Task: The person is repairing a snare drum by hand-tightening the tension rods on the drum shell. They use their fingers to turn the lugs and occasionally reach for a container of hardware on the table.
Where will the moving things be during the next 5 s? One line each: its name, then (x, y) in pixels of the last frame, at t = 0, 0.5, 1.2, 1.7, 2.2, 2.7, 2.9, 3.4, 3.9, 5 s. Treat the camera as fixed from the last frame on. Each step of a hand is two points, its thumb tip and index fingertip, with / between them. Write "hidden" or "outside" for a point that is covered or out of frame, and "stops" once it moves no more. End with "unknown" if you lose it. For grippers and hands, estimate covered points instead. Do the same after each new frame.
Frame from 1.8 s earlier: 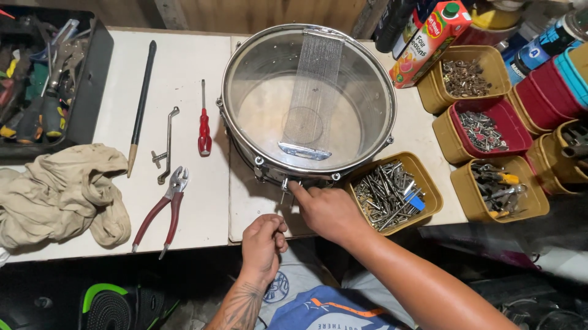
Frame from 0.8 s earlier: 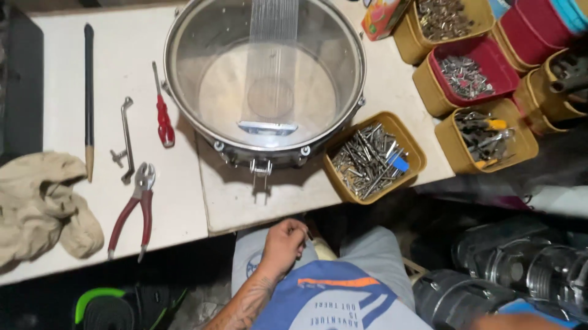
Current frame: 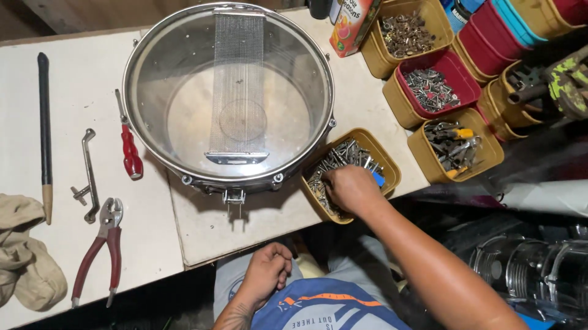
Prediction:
thin metal screw: hidden hidden hidden hidden (247, 247) (242, 241) (231, 227) (227, 222) (227, 219) (227, 214)
left hand: (282, 265)/(290, 257) (280, 267)/(290, 259) (264, 275)/(272, 263) (245, 253)/(251, 251) (244, 244)/(248, 247) (242, 239)/(238, 244) (233, 233)/(228, 236) (230, 222)/(228, 224) (228, 219)/(226, 220) (226, 212)/(228, 215)
right hand: (332, 186)/(329, 180) (332, 186)/(335, 183) (321, 188)/(333, 183) (321, 217)/(317, 212) (248, 249)/(247, 247) (247, 254)/(238, 242) (238, 226)/(232, 199) (228, 211)/(232, 200) stops

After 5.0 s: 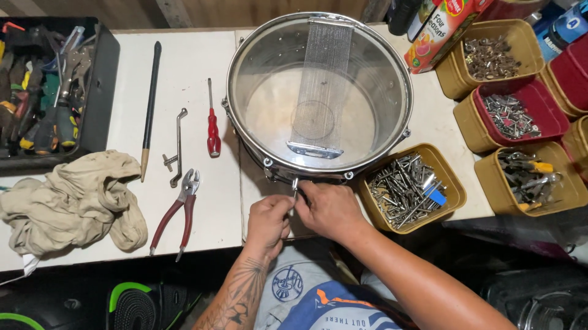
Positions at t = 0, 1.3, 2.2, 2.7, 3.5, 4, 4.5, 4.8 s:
thin metal screw: (293, 202) (293, 199) hidden hidden hidden (332, 240) (307, 227) (300, 206)
left hand: (293, 200)/(294, 203) (286, 195)/(291, 196) (325, 262)/(332, 262) (324, 257)/(329, 259) (326, 257)/(327, 248) (331, 249)/(329, 238) (309, 228)/(308, 227) (303, 214)/(301, 218)
right hand: (297, 197)/(299, 187) (302, 200)/(299, 186) (391, 195)/(389, 187) (380, 193)/(392, 193) (392, 198)/(396, 208) (330, 238)/(333, 247) (318, 223)/(311, 214) (309, 201)/(316, 194)

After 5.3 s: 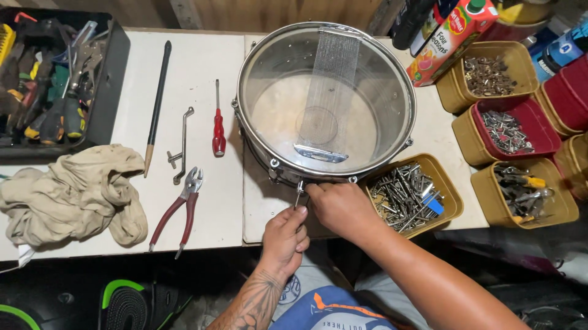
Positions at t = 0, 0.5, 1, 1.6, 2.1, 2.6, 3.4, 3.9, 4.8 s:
left hand: (305, 208)/(302, 214) (306, 206)/(302, 211) (305, 210)/(304, 216) (307, 203)/(309, 208) (306, 207)/(308, 208) (308, 202)/(305, 208) (300, 204)/(303, 205) (300, 195)/(300, 198) (264, 223)/(275, 216)
right hand: (316, 201)/(319, 199) (315, 204)/(318, 199) (313, 204)/(318, 198) (319, 199)/(319, 198) (311, 210)/(319, 199) (318, 212)/(315, 192) (316, 212)/(319, 196) (316, 213)/(316, 195) (305, 200)/(306, 190)

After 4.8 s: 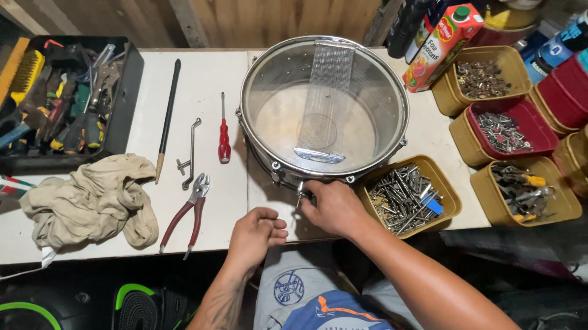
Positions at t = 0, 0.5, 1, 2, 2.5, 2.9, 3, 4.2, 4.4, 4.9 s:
thin metal screw: hidden hidden hidden hidden (270, 205) (303, 243) (307, 243) (333, 257) (317, 250) (295, 218)
left hand: (266, 224)/(277, 217) (296, 200)/(296, 194) (296, 201)/(296, 193) (295, 198)/(298, 191) (272, 218)/(278, 200) (303, 254)/(306, 230) (308, 255)/(311, 233) (333, 262)/(334, 257) (314, 251)/(315, 248) (290, 223)/(290, 219)
right hand: (304, 200)/(306, 191) (304, 200)/(305, 191) (304, 197)/(305, 190) (305, 198)/(303, 190) (306, 204)/(305, 189) (306, 255)/(304, 245) (310, 256)/(304, 250) (334, 257)/(331, 262) (331, 256)/(318, 253) (306, 201)/(306, 188)

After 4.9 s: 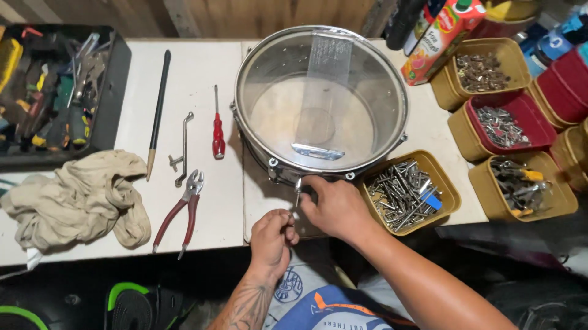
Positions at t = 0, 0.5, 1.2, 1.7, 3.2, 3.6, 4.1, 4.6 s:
thin metal screw: (293, 214) (293, 211) (295, 204) (294, 203) (294, 201) (295, 199) (296, 198) (291, 204)
left hand: (287, 219)/(288, 215) (290, 221)/(286, 219) (295, 205)/(290, 200) (294, 204)/(290, 202) (291, 200)/(294, 205) (277, 196)/(281, 198) (294, 199)/(295, 202) (281, 199)/(289, 204)

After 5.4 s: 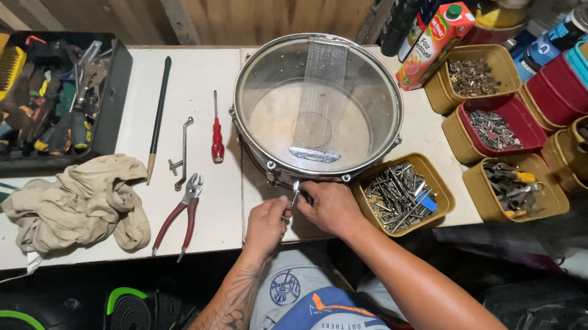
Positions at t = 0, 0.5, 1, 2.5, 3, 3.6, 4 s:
left hand: (284, 198)/(291, 207) (284, 194)/(292, 204) (295, 200)/(294, 205) (278, 189)/(287, 196) (278, 187)/(287, 196) (291, 202)/(293, 208) (296, 207)/(292, 207)
right hand: (297, 195)/(303, 191) (297, 195)/(302, 190) (298, 195)/(301, 190) (297, 196)/(302, 191) (297, 197)/(302, 190) (302, 199)/(300, 188) (306, 203)/(301, 187)

